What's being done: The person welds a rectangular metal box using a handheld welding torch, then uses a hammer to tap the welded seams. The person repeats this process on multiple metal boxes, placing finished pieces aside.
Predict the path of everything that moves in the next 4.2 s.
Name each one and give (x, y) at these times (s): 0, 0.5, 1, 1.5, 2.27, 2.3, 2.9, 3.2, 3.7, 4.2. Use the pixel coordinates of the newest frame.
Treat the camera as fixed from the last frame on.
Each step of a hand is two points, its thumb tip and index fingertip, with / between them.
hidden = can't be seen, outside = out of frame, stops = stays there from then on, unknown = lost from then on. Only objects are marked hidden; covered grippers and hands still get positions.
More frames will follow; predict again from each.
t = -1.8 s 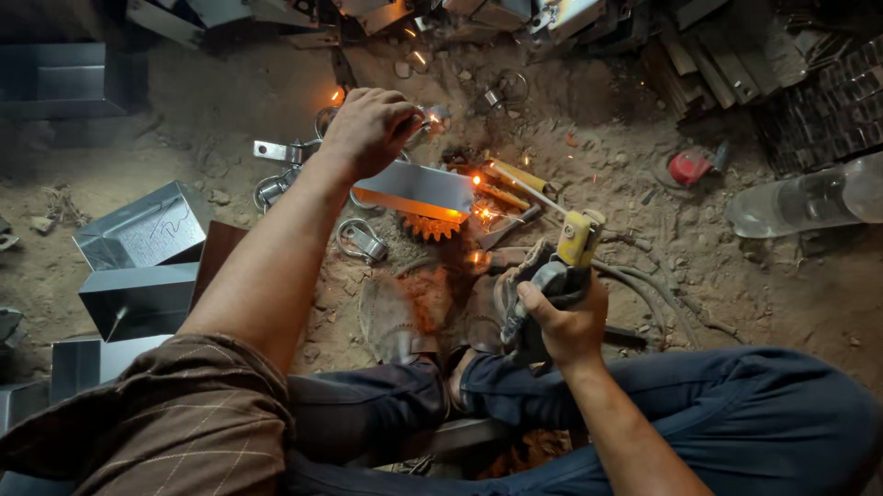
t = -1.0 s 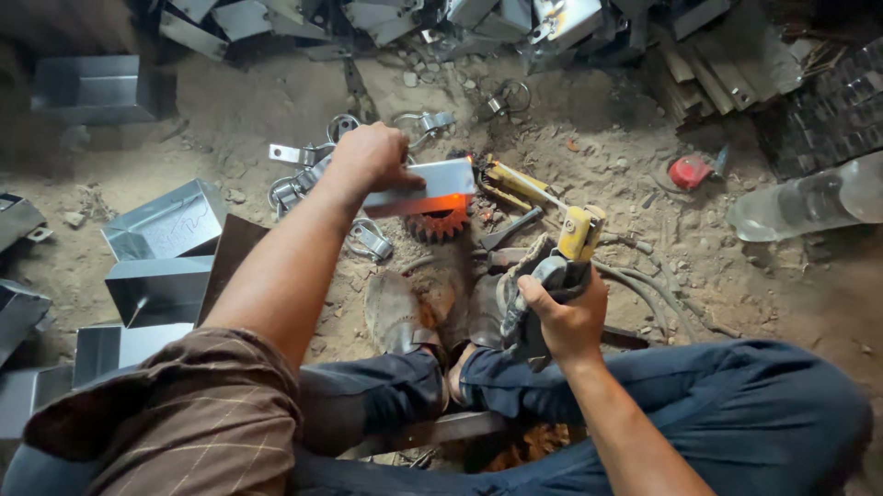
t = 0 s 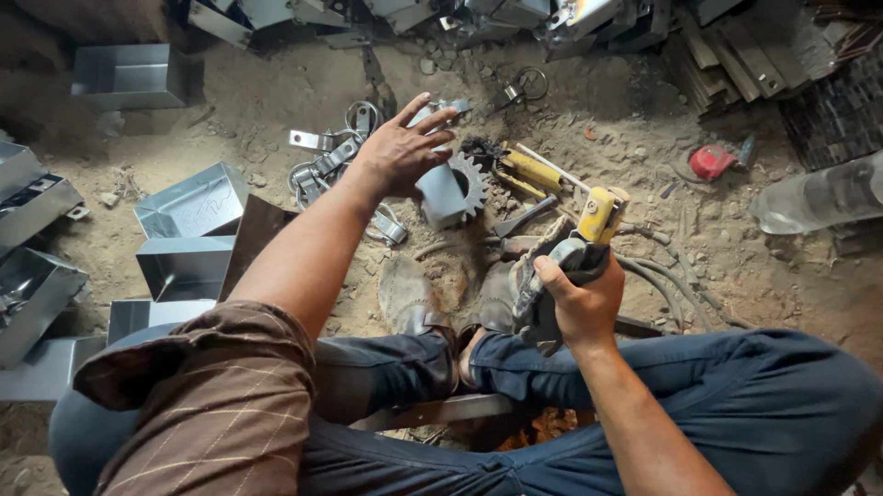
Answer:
rectangular sheet metal box: (435, 182) (443, 183) (438, 163) (444, 167) (440, 171) (441, 169) (446, 167) (439, 166) (427, 167) (431, 159)
yellow and black welding electrode holder: (589, 238) (595, 237) (640, 128) (624, 199) (624, 210) stops
wooden-handled hammer: (521, 252) (521, 252) (521, 252) (521, 252) (528, 260) (525, 247) (424, 193) (498, 231) (515, 236) (539, 234)
left hand: (413, 201)/(444, 155) (427, 202)/(449, 161) (438, 190)/(442, 183) (435, 216)/(463, 128) (437, 213)/(462, 137) (437, 213)/(462, 138) (461, 152)/(468, 146) (440, 198)/(451, 141) (452, 188)/(447, 130) (431, 128)/(429, 138)
right hand: (541, 260)/(558, 255) (543, 259)/(558, 257) (613, 171)/(655, 129) (618, 224)/(632, 193) (533, 262)/(534, 271) (535, 256)/(535, 266) (530, 223)/(528, 238) (557, 239)/(554, 256) (541, 236)/(536, 255) (547, 243)/(543, 259)

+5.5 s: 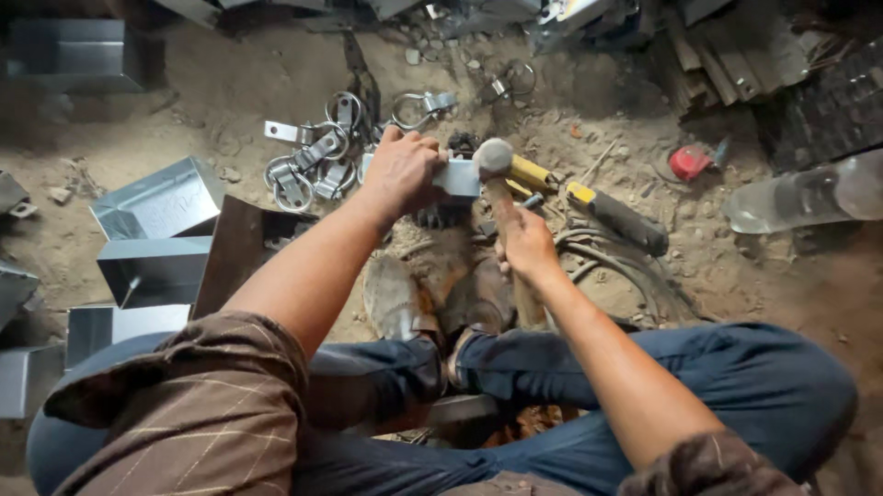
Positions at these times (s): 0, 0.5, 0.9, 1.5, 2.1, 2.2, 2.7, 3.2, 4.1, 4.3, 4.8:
rectangular sheet metal box: (424, 176) (418, 181) (398, 176) (420, 183) (419, 175) (417, 179) (416, 186) (419, 178) (403, 173) (403, 176) (525, 209)
yellow and black welding electrode holder: (615, 218) (615, 218) (615, 218) (615, 218) (615, 218) (615, 218) (615, 218) (611, 213) (628, 220) (660, 214) (787, 201)
wooden-handled hammer: (509, 225) (513, 250) (491, 225) (518, 218) (517, 255) (519, 252) (526, 288) stops
dark work glove: hidden hidden hidden hidden hidden hidden hidden hidden (572, 259) (589, 247) (663, 235)
left hand: (444, 206)/(440, 178) (430, 198)/(438, 171) (417, 200)/(421, 168) (439, 205)/(432, 175) (436, 201)/(429, 170) (434, 201)/(430, 171) (422, 206)/(427, 172) (421, 201)/(430, 167) (419, 202)/(423, 161) (421, 203)/(423, 165) (499, 208)/(520, 148)
right hand: (509, 207)/(500, 227) (495, 228)/(491, 257) (486, 219)/(481, 221) (514, 189)/(503, 219) (510, 234)/(504, 252) (511, 245)/(513, 261) (513, 263)/(545, 267) (602, 232)/(609, 211) (602, 225)/(592, 221) (615, 231)/(618, 215) (717, 218)/(725, 190)

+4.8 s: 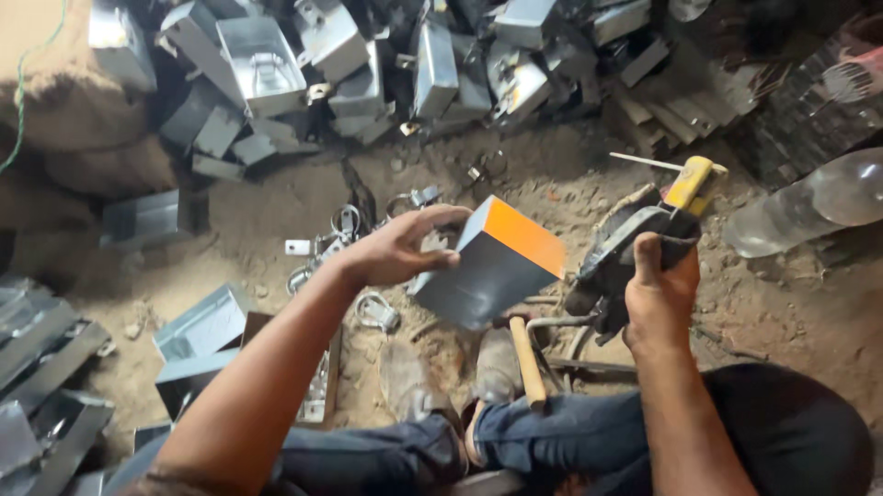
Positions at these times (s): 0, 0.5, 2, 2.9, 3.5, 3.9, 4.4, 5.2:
rectangular sheet metal box: (486, 262) (507, 252) (409, 256) stops
yellow and black welding electrode holder: (676, 215) (705, 224) (541, 308) (532, 303) stops
dark work glove: (613, 265) (633, 271) (514, 345) (505, 345) (504, 343) (511, 339) (512, 339) (511, 348)
left hand: (461, 264)/(474, 215) (471, 258)/(496, 194) (414, 274)/(419, 240) (415, 272)/(420, 240) (415, 273)/(420, 241) (416, 273)/(420, 242) (416, 272)/(421, 241) (418, 267)/(414, 244)
right hand: (645, 241)/(657, 218) (672, 246)/(679, 223) (510, 346)/(525, 339) (503, 349)/(519, 336) (503, 344)/(519, 339) (507, 342)/(523, 338) (513, 340)/(527, 334) (510, 346)/(521, 336)

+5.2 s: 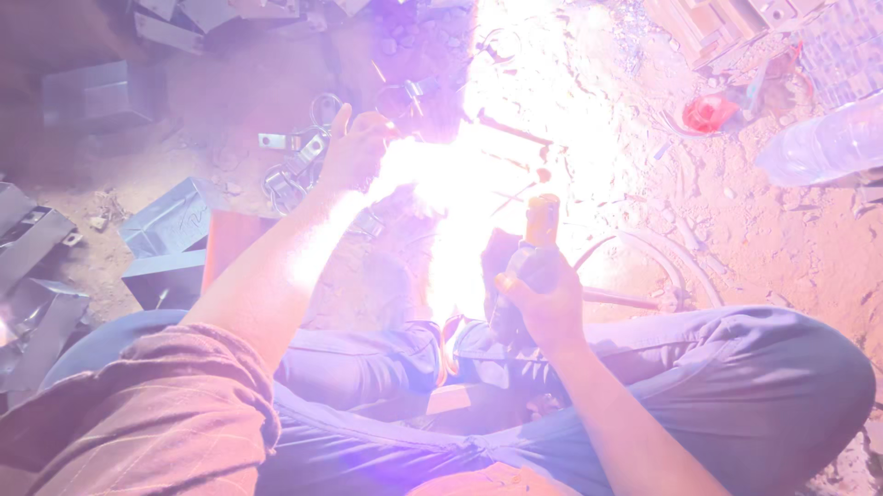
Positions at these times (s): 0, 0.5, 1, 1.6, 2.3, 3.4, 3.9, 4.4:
yellow and black welding electrode holder: (538, 245) (568, 234) (545, 237) (540, 239) (557, 220) (540, 226) stops
dark work glove: (504, 278) (520, 262) (505, 265) (502, 269) (511, 251) (500, 258) stops
left hand: (405, 177)/(401, 149) (401, 181)/(406, 139) (399, 181)/(407, 141) (399, 182)/(405, 144) (399, 179)/(406, 142) (402, 182)/(406, 104) stops
right hand: (503, 278)/(517, 266) (526, 262)/(542, 255) (509, 268)/(522, 261) (506, 271)/(519, 259) (516, 249)/(530, 244) (504, 256)/(517, 251) stops

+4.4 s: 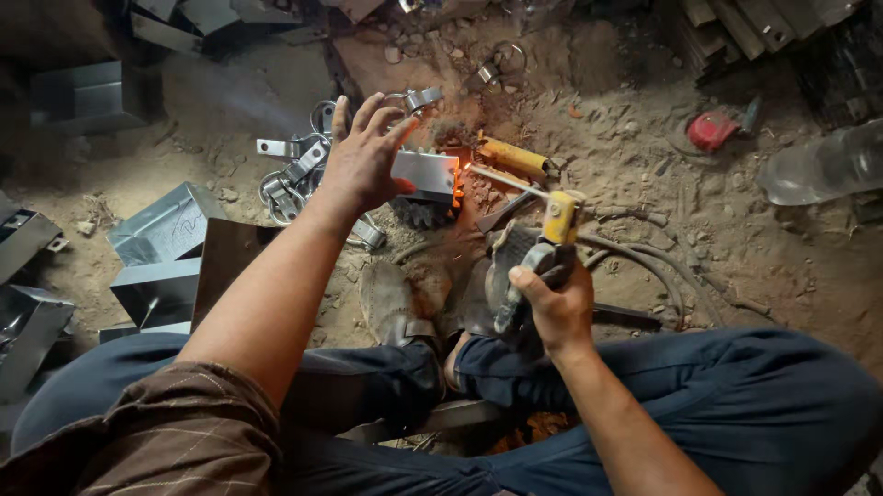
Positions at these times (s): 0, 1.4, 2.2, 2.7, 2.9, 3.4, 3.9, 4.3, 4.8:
yellow and black welding electrode holder: (553, 244) (570, 221) (555, 222) (555, 221) (557, 221) (573, 214) (572, 209) (570, 209) (573, 221)
dark work glove: (510, 273) (524, 250) (520, 247) (520, 246) (519, 253) (527, 243) (528, 236) (522, 240) (523, 253)
left hand: (409, 193)/(413, 119) (401, 200)/(405, 117) (369, 196)/(376, 121) (364, 203)/(372, 122) (371, 194)/(371, 112) (366, 199)/(369, 122) (369, 195)/(376, 127) (387, 199)/(386, 176) (400, 176)/(401, 164)
right hand: (515, 270)/(528, 267) (523, 251)/(537, 251) (517, 250)/(529, 252) (515, 250)/(529, 248) (518, 252)/(530, 233) (528, 245)/(542, 233) (527, 239)/(540, 242) (523, 238)/(537, 241) (527, 248)/(540, 249)

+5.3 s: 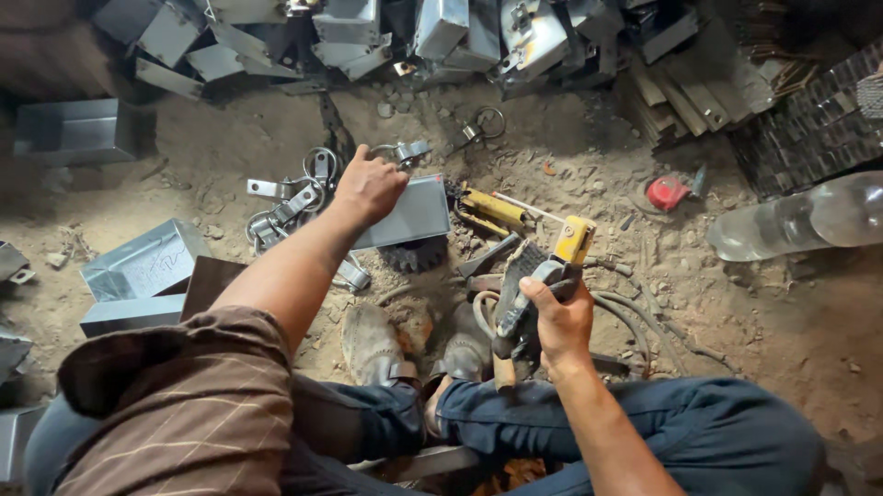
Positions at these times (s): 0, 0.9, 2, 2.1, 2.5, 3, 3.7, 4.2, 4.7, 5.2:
rectangular sheet metal box: (393, 215) (400, 230) (418, 219) stops
yellow and black welding electrode holder: (564, 262) (558, 268) (539, 270) (538, 272) (536, 281) (536, 280) (542, 281) (538, 283) stops
dark work glove: (520, 289) (518, 299) (506, 297) (505, 298) (503, 311) (502, 305) (505, 304) (502, 307) stops
left hand: (395, 186)/(392, 192) (399, 222)/(406, 224) (407, 232)/(428, 205) (410, 229)/(430, 199) (414, 233)/(422, 202) (413, 234)/(424, 207) (412, 234)/(425, 206) (411, 234)/(425, 204) (404, 233)/(400, 207) (409, 231)/(420, 203)
right hand: (526, 282)/(537, 281) (518, 287)/(530, 287) (500, 294)/(519, 288) (499, 296)/(518, 289) (500, 303)/(516, 297) stops

